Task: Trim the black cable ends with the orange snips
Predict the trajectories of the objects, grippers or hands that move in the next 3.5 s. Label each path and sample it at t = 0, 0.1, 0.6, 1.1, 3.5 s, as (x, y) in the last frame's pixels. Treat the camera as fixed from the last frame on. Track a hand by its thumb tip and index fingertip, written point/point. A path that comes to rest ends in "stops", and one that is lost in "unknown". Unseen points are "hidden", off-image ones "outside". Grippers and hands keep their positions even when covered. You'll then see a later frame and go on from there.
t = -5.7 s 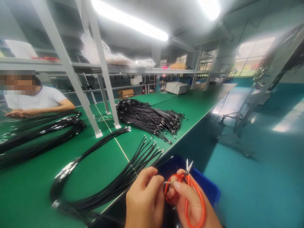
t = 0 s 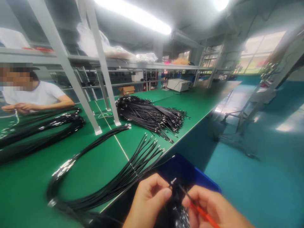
orange-handled snips: (197, 208) (209, 197) (211, 189) (216, 179) (190, 183)
black cable: (154, 168) (154, 168) (154, 168) (158, 163) (162, 186)
left hand: (193, 190)/(193, 197) (196, 202)/(201, 204) (156, 176)/(158, 178) (178, 168)/(177, 165) (193, 177)/(191, 181)
right hand: (215, 225)/(206, 212) (223, 207)/(211, 192) (218, 181)/(213, 178) (228, 171)/(224, 165) (198, 181)/(198, 172)

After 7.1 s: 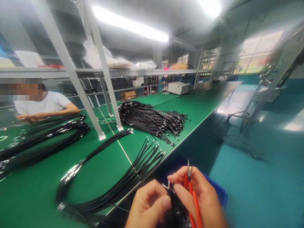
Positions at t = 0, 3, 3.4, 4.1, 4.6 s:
orange-handled snips: (190, 187) hidden hidden hidden (194, 200)

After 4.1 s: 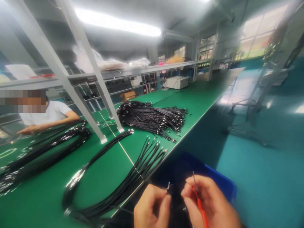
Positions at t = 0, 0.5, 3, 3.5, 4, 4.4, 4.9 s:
orange-handled snips: hidden (196, 199) hidden hidden (227, 194) (219, 191) (222, 186)
black cable: (167, 191) hidden (172, 191) (177, 191) hidden hidden hidden

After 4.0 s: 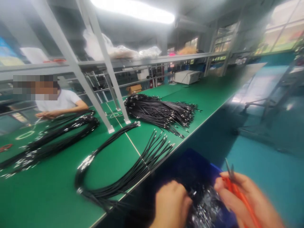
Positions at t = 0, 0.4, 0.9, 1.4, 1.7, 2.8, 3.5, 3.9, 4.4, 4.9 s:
orange-handled snips: (236, 190) (228, 187) (232, 182) (205, 181) (202, 178) (198, 181) (195, 185) (195, 184) (195, 181) (196, 181)
black cable: hidden hidden (151, 158) (184, 174) (186, 183) (182, 186) (180, 179) (177, 181) (178, 179) (177, 179)
right hand: (236, 182)/(240, 176) (229, 179)/(232, 173) (232, 176)/(236, 171) (211, 179)/(217, 172) (209, 176)/(215, 170) (203, 177)/(212, 173) (200, 179)/(208, 176) (206, 180)/(208, 176) (203, 177)/(206, 174) (206, 179)/(207, 174)

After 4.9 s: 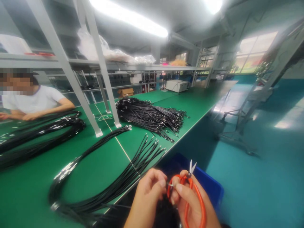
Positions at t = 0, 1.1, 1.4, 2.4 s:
black cable: (169, 185) (167, 185) (163, 182) (166, 184)
left hand: (184, 181)/(185, 185) (190, 194)/(187, 199) (187, 190)/(182, 197) (187, 192)/(186, 201)
right hand: (197, 183)/(199, 178) (191, 178)/(195, 173) (192, 181)/(200, 175) (197, 178)/(201, 175)

